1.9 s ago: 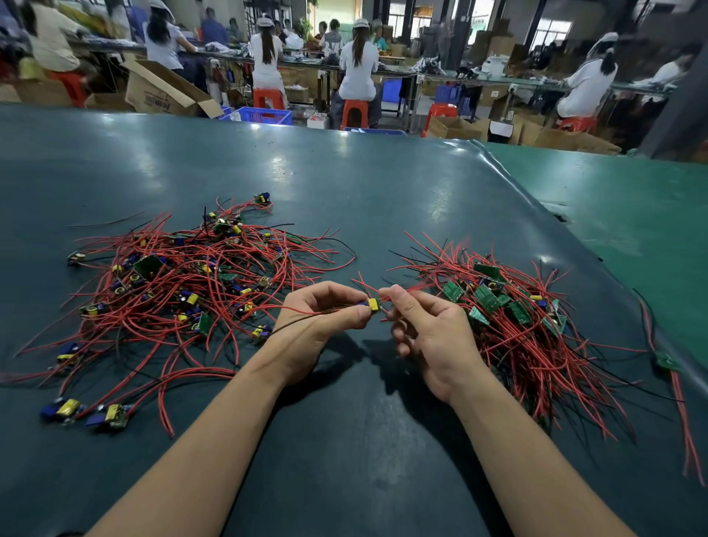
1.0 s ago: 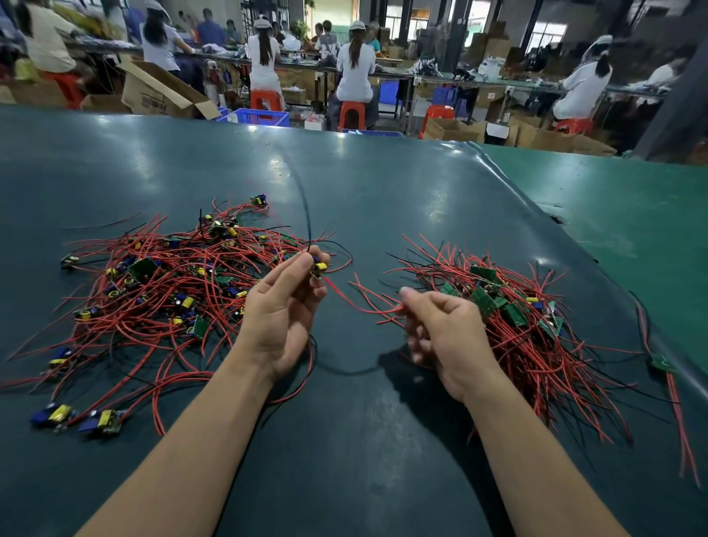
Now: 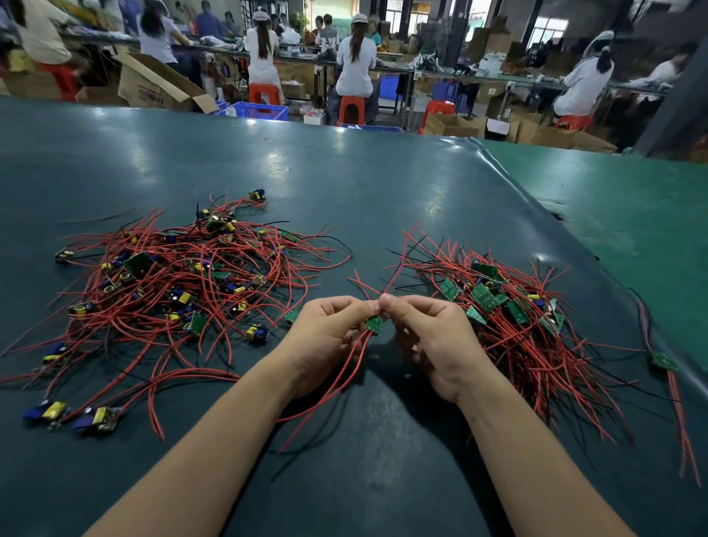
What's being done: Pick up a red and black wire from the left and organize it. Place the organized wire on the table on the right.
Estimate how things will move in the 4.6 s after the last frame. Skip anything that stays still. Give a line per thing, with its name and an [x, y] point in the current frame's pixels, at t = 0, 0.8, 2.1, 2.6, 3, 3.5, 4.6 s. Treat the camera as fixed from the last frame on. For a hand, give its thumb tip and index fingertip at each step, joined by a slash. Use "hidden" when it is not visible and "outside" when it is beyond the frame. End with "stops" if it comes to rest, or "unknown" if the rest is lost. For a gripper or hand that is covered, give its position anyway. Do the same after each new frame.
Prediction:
red and black wire with circuit board: [375, 324] [379, 334] [370, 351] [368, 326] [369, 321] [513, 268] [542, 294]
left hand: [380, 306]/[376, 322] [383, 316]/[400, 339] [396, 339]/[386, 353] [386, 305]/[388, 324] [374, 295]/[378, 298] [309, 268]/[314, 257] [258, 282]/[253, 269]
right hand: [381, 300]/[376, 309] [388, 292]/[378, 307] [438, 277]/[430, 273] [445, 255]/[412, 273] [370, 316]/[380, 319] [488, 263]/[490, 258] [374, 301]/[373, 323]

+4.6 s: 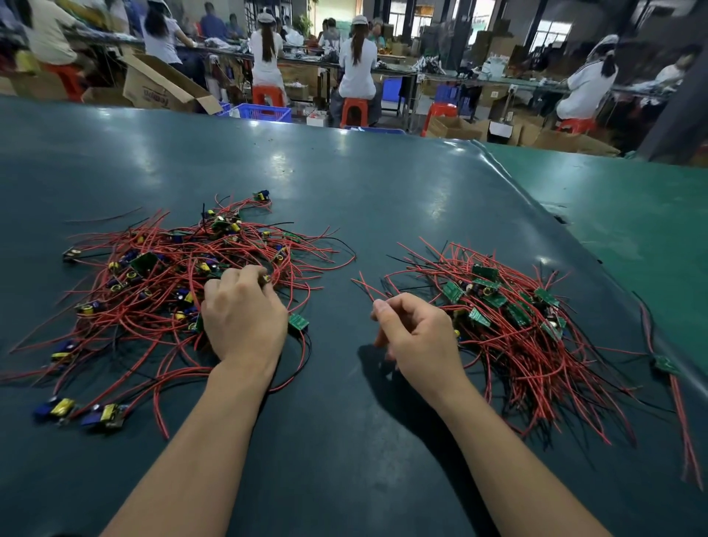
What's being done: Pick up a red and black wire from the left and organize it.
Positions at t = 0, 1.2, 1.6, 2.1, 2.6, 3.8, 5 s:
red and black wire with circuit board: [264, 279] [385, 298] [376, 287] [361, 278] [302, 270] [371, 327] [369, 354]
left hand: [262, 283]/[257, 269] [391, 310]/[385, 292] [381, 294]/[375, 283] [366, 284]/[361, 275] [319, 250]/[294, 264] [389, 304]/[392, 329] [393, 336]/[393, 353]
right hand: [377, 302]/[376, 324] [401, 281]/[400, 302] [446, 262]/[428, 277] [468, 274]/[476, 247] [402, 283]/[397, 270] [387, 291]/[382, 301] [442, 268]/[447, 302]

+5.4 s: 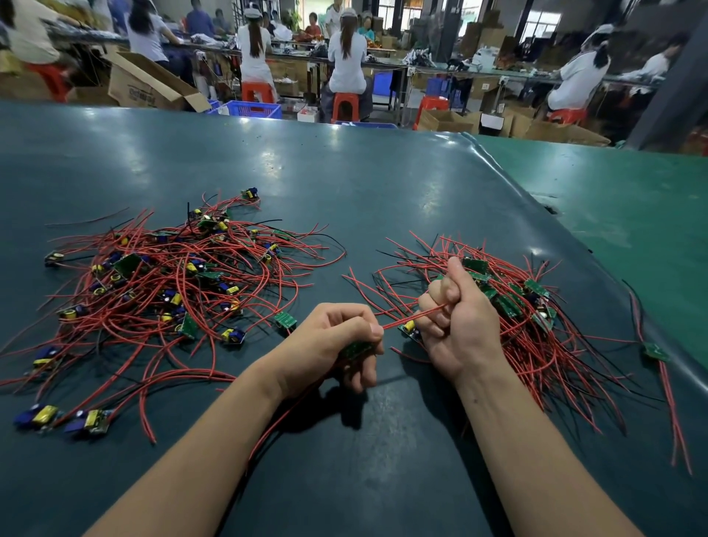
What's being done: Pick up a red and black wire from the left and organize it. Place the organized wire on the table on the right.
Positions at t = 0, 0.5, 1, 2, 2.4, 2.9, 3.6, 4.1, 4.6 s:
red and black wire with circuit board: [356, 350] [356, 335] [335, 295] [478, 266] stops
red and black wire with circuit board: [284, 321] [284, 321] hidden hidden hidden [292, 301] [265, 281] [362, 298] [405, 272]
left hand: [383, 332]/[381, 347] [377, 313]/[375, 333] [335, 270]/[341, 288] [293, 281]/[281, 271] [283, 295]/[267, 296] [299, 290]/[293, 278] [280, 274]/[242, 236] [365, 292]/[355, 276] [264, 239]/[199, 226]
right hand: [454, 257]/[451, 293] [399, 275]/[386, 285] [383, 278]/[364, 307] [457, 268]/[450, 267] [425, 274]/[418, 276] [465, 268]/[450, 268] [372, 292]/[363, 311] [368, 286]/[356, 297] [416, 270]/[419, 261]

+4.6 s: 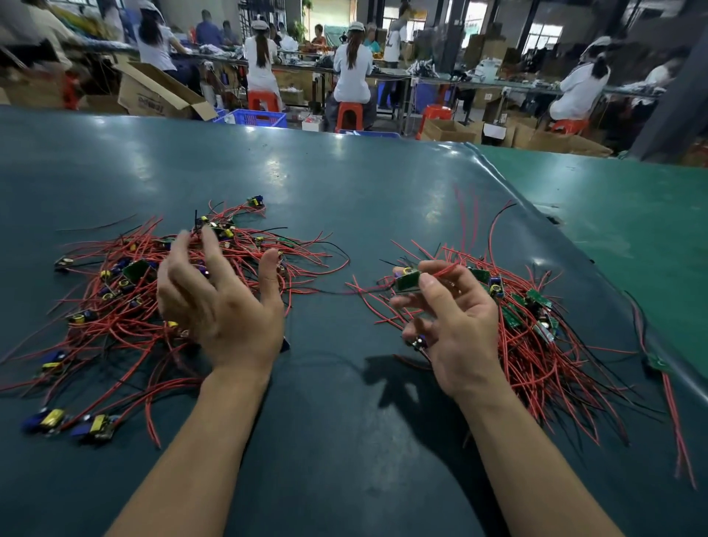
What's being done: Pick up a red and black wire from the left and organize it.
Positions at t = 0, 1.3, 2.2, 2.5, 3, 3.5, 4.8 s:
red and black wire with circuit board: [407, 281] [379, 302] [359, 293] [368, 299] [349, 278] [352, 284] [376, 325]
left hand: [269, 247]/[206, 234] [380, 313]/[372, 304] [365, 303]/[358, 297] [367, 307]/[364, 301] [351, 288]/[348, 281] [357, 290]/[350, 284] [386, 318]/[383, 330]
right hand: [418, 279]/[421, 270] [395, 285]/[382, 294] [457, 270]/[439, 281] [463, 271]/[455, 299] [448, 261]/[418, 283] [444, 269]/[431, 277] [385, 294]/[390, 301]

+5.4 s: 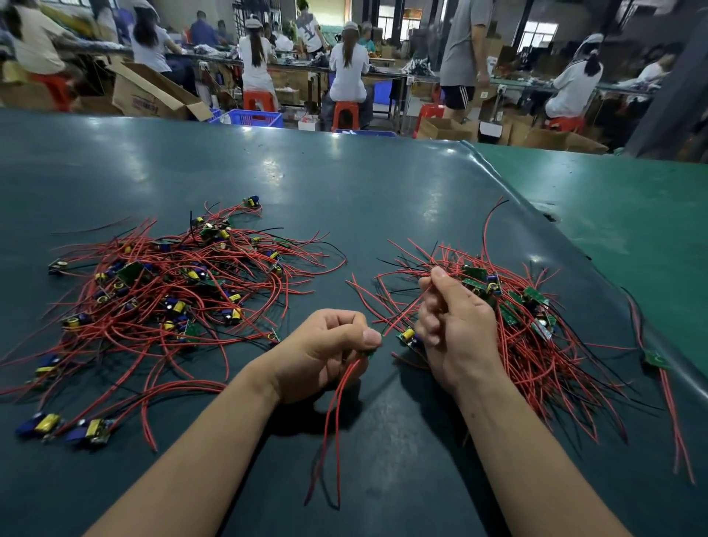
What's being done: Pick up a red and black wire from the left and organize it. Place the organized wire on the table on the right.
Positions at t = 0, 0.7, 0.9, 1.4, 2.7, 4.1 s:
red and black wire with circuit board: [360, 349] [357, 351] [349, 320] [365, 329] [517, 303] [517, 303]
left hand: [383, 344]/[352, 343] [367, 346]/[350, 349] [364, 321]/[349, 327] [368, 310]/[382, 317] [326, 280]/[339, 291] [275, 303]/[256, 283]
right hand: [433, 270]/[424, 287] [455, 259]/[437, 274] [465, 255]/[439, 259] [368, 306]/[366, 336] [430, 259]/[418, 269] [425, 279]/[417, 294]

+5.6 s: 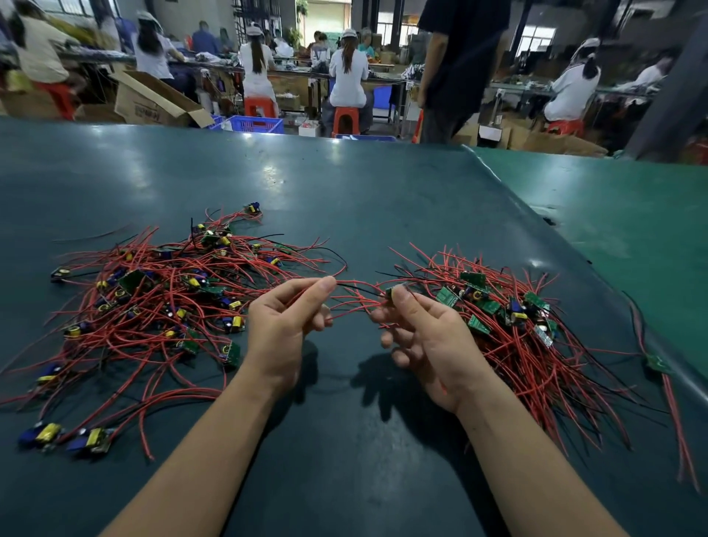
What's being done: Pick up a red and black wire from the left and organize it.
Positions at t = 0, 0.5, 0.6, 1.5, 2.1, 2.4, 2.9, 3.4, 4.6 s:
red and black wire with circuit board: [392, 295] [378, 300] [374, 304] [365, 319] [360, 304] [362, 305] [371, 313] [370, 315] [362, 313]
left hand: [336, 285]/[333, 287] [318, 274]/[317, 284] [309, 268]/[315, 278] [363, 309]/[369, 302] [341, 297]/[346, 296] [368, 314]/[358, 302] [380, 327]/[364, 309] [382, 329]/[370, 311] [364, 325]/[360, 312]
right hand: [392, 289]/[382, 302] [380, 319]/[384, 313] [376, 322]/[376, 317] [365, 320]/[366, 312] [386, 301]/[388, 306] [378, 307]/[392, 306] [386, 292]/[379, 305] [408, 283]/[397, 299] [472, 268]/[457, 284]

